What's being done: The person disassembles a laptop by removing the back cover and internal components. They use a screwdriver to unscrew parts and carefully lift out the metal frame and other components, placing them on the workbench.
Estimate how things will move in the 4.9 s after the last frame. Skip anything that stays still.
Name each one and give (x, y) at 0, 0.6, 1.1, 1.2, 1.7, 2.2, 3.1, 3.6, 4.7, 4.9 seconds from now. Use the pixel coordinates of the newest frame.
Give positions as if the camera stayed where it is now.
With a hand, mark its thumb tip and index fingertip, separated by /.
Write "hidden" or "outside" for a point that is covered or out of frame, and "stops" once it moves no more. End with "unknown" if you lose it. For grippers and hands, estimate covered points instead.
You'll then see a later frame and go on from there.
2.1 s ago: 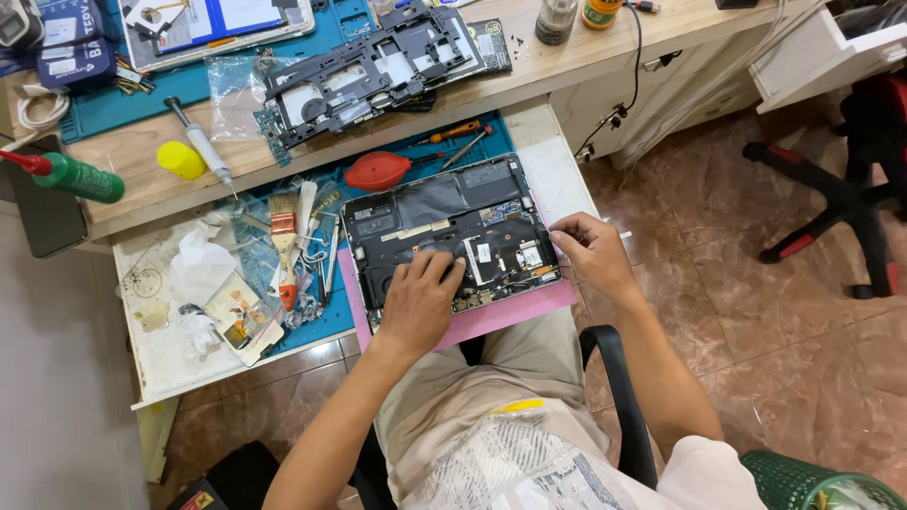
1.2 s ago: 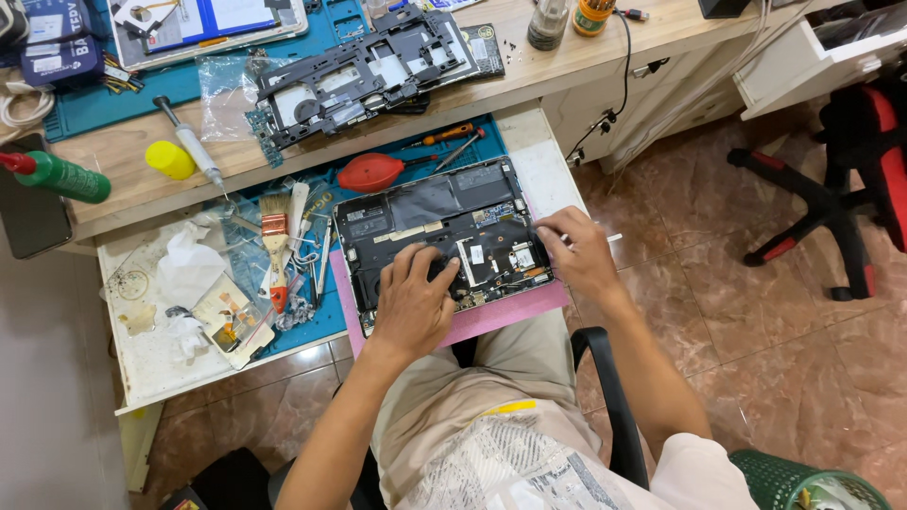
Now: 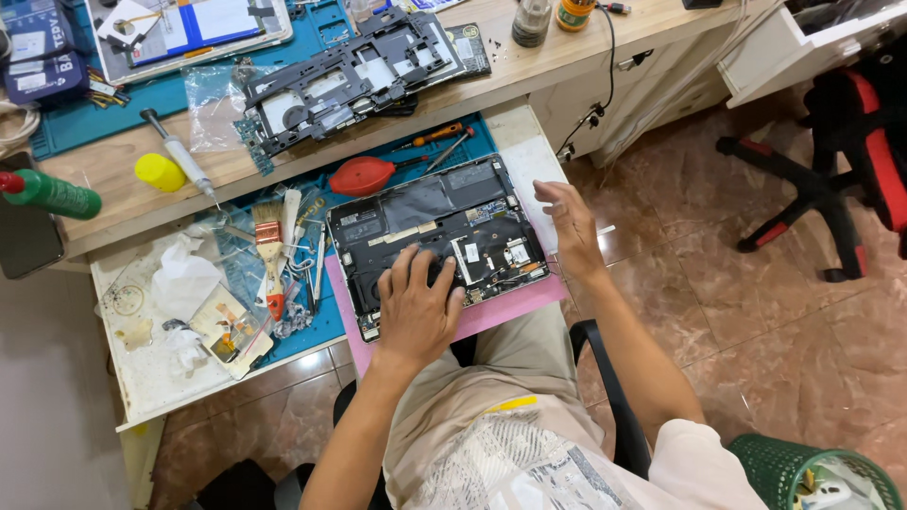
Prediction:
black plastic laptop inner frame: (350, 81) (350, 81) (350, 81) (350, 81) (350, 81) (350, 81) (348, 79) (341, 72) (432, 224) (435, 235)
left hand: (458, 290)/(452, 265) (485, 298)/(453, 261) (397, 311)/(369, 270) (322, 336)/(318, 303) (329, 345)/(332, 335) (358, 313)/(351, 301) (366, 318)/(353, 299) (366, 320)/(354, 301) (341, 294)/(341, 281) (348, 303)/(347, 292)
right hand: (560, 200)/(536, 181) (566, 196)/(533, 195) (557, 197)/(530, 199) (556, 197)/(531, 199) (539, 204)/(526, 200) (535, 208)/(528, 200) (418, 39)/(437, 43) (423, 21)/(421, 14) (529, 203)/(532, 188) (536, 225)/(539, 204)

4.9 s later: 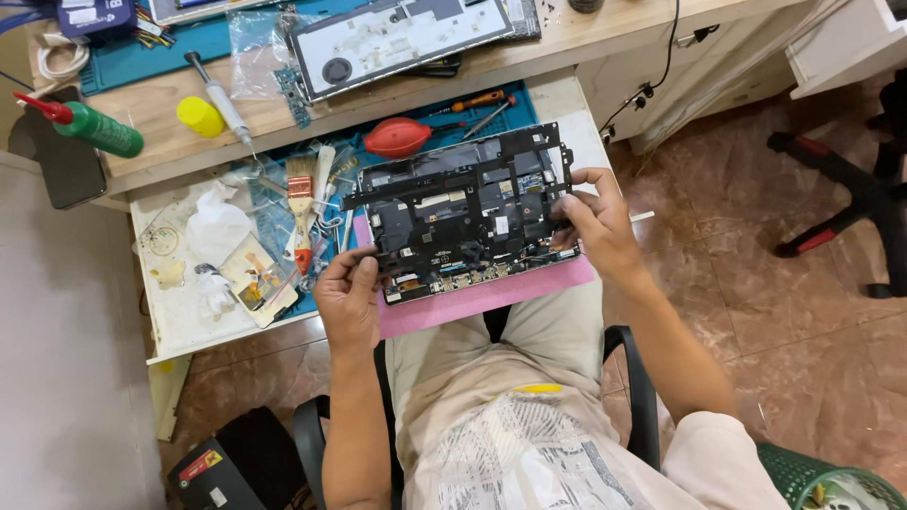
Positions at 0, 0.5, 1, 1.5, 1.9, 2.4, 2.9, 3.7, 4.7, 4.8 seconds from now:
black plastic laptop inner frame: (462, 203) (473, 216) (475, 220) (478, 215) (491, 196) (484, 206) (454, 201) (455, 213) stops
left hand: (370, 262)/(369, 251) (382, 264)/(382, 253) (386, 269)/(387, 259) (394, 272)/(392, 260) (430, 282)/(390, 258) (451, 283)/(451, 174) (422, 284)/(401, 172) (424, 288)/(406, 179) (430, 284)/(415, 179) (430, 286)/(413, 179)
right hand: (568, 201)/(573, 179) (593, 217)/(588, 183) (590, 223)/(586, 190) (589, 218)/(595, 183) (607, 209)/(615, 175) (593, 213)/(595, 177) (536, 257)/(522, 243) (539, 250)/(524, 249) (524, 254)/(525, 253) (522, 253)/(523, 254)

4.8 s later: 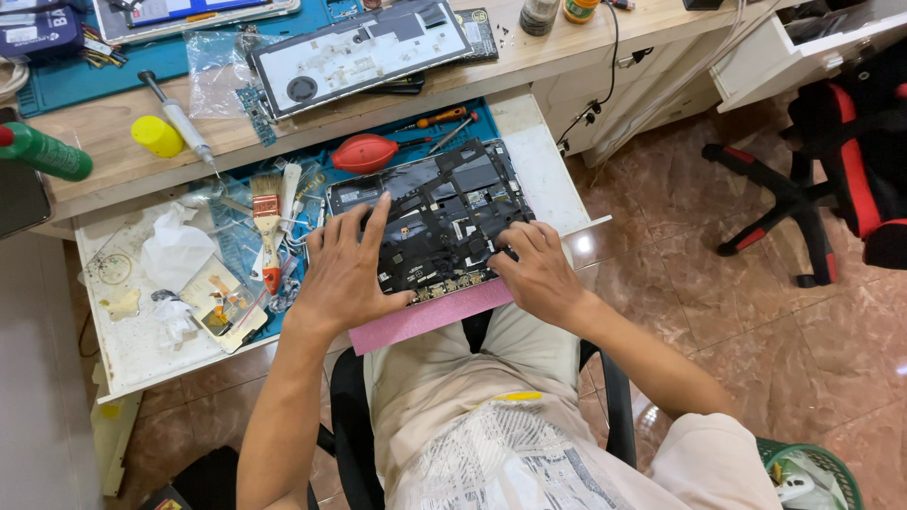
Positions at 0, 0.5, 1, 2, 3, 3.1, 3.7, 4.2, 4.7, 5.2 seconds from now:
black plastic laptop inner frame: (434, 225) (428, 219) (433, 242) (442, 251) stops
left hand: (408, 299)/(387, 194) (407, 295)/(381, 193) (419, 304)/(403, 201) (425, 316)/(419, 220) (424, 306)/(413, 205) (424, 308)/(413, 203) (299, 268)/(292, 220) (385, 302)/(381, 294) (384, 302)/(376, 288) (372, 314)/(365, 284)
right hand: (495, 263)/(496, 263) (489, 271)/(484, 273) (478, 281)/(475, 288) (496, 282)/(498, 239) (457, 302)/(446, 260) (444, 301)/(429, 261) (433, 292)/(418, 254) (437, 295)/(423, 253) stops

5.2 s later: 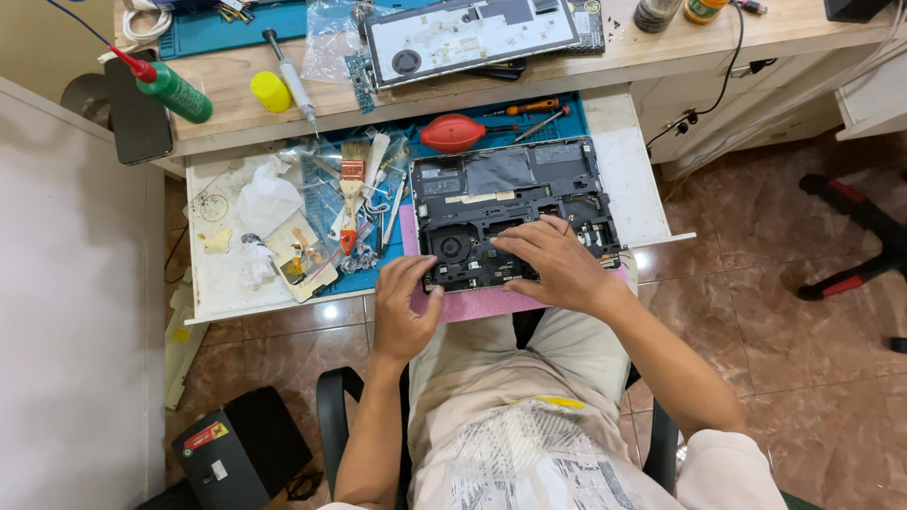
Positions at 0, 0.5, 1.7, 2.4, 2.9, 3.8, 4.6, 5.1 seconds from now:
left hand: (437, 289)/(436, 259) (451, 280)/(447, 260) (449, 275)/(445, 257) (452, 280)/(447, 265) (451, 282)/(447, 268) (442, 280)/(437, 266) (434, 280)/(429, 258) (429, 282)/(430, 267)
right hand: (502, 289)/(495, 245) (547, 268)/(536, 213) (566, 264)/(558, 258) (562, 261)/(554, 246) (557, 251)/(551, 254) (598, 260)/(609, 241) (596, 267)/(602, 250) (599, 270)/(604, 253)

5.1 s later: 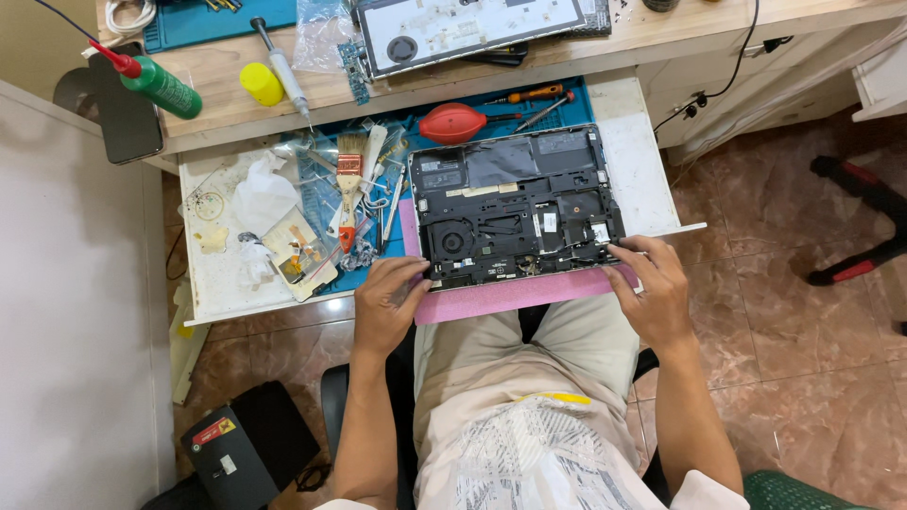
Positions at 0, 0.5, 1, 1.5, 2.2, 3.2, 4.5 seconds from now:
black plastic laptop inner frame: (516, 229) (515, 230) (516, 231) (525, 228) (530, 225) (533, 224) (502, 214)
left hand: (429, 279)/(429, 264) (431, 278)/(431, 268) (431, 276)/(431, 265) (485, 274)/(479, 260) (488, 281)/(478, 260) (491, 280)/(477, 256) (441, 272)/(432, 259)
right hand: (605, 264)/(609, 246) (603, 264)/(608, 247) (608, 258)/(608, 249) (607, 272)/(611, 260) (625, 271)/(634, 261) (594, 261)/(596, 262) (486, 284)/(490, 265)

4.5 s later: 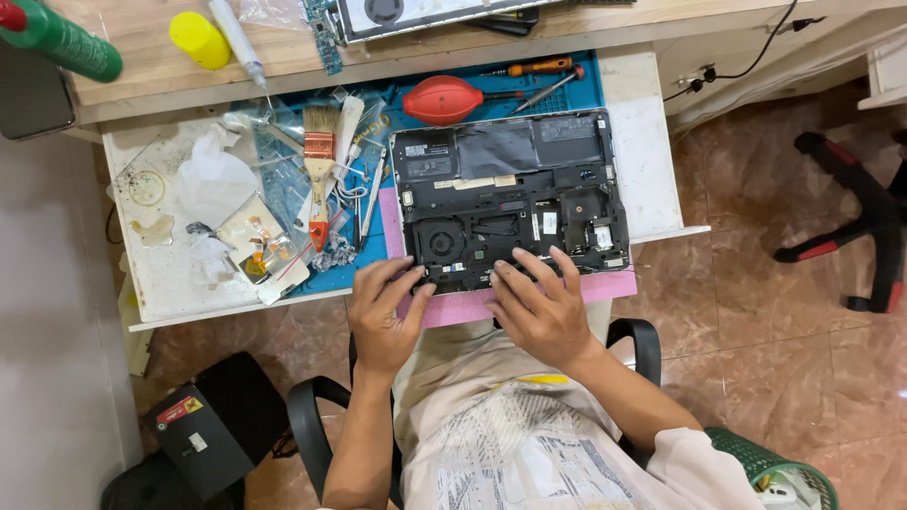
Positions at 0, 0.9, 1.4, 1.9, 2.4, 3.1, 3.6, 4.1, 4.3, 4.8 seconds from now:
black plastic laptop inner frame: (510, 232) (518, 227) (530, 223) (530, 216) (522, 221) stops
slim silver metal hand tool: (373, 197) (373, 197) (373, 197) (373, 197) (373, 197) (373, 197) (418, 213) (482, 235) (516, 247) (582, 294)
left hand: (434, 284)/(424, 269) (477, 295)/(461, 264) (507, 284)/(501, 261) (508, 281)/(502, 257) (508, 283)/(502, 259) (505, 284)/(496, 263) (496, 283)/(490, 266) (499, 286)/(492, 268) (505, 291)/(494, 269) (512, 281)/(503, 262)
right hand: (485, 301)/(490, 279) (563, 257)/(564, 240) (518, 286)/(524, 268) (517, 285)/(528, 267) (541, 238)/(545, 224) (551, 94)/(544, 101) (368, 195)/(378, 213) (338, 227)/(358, 235) (516, 231)/(489, 222) (548, 285)/(545, 272)

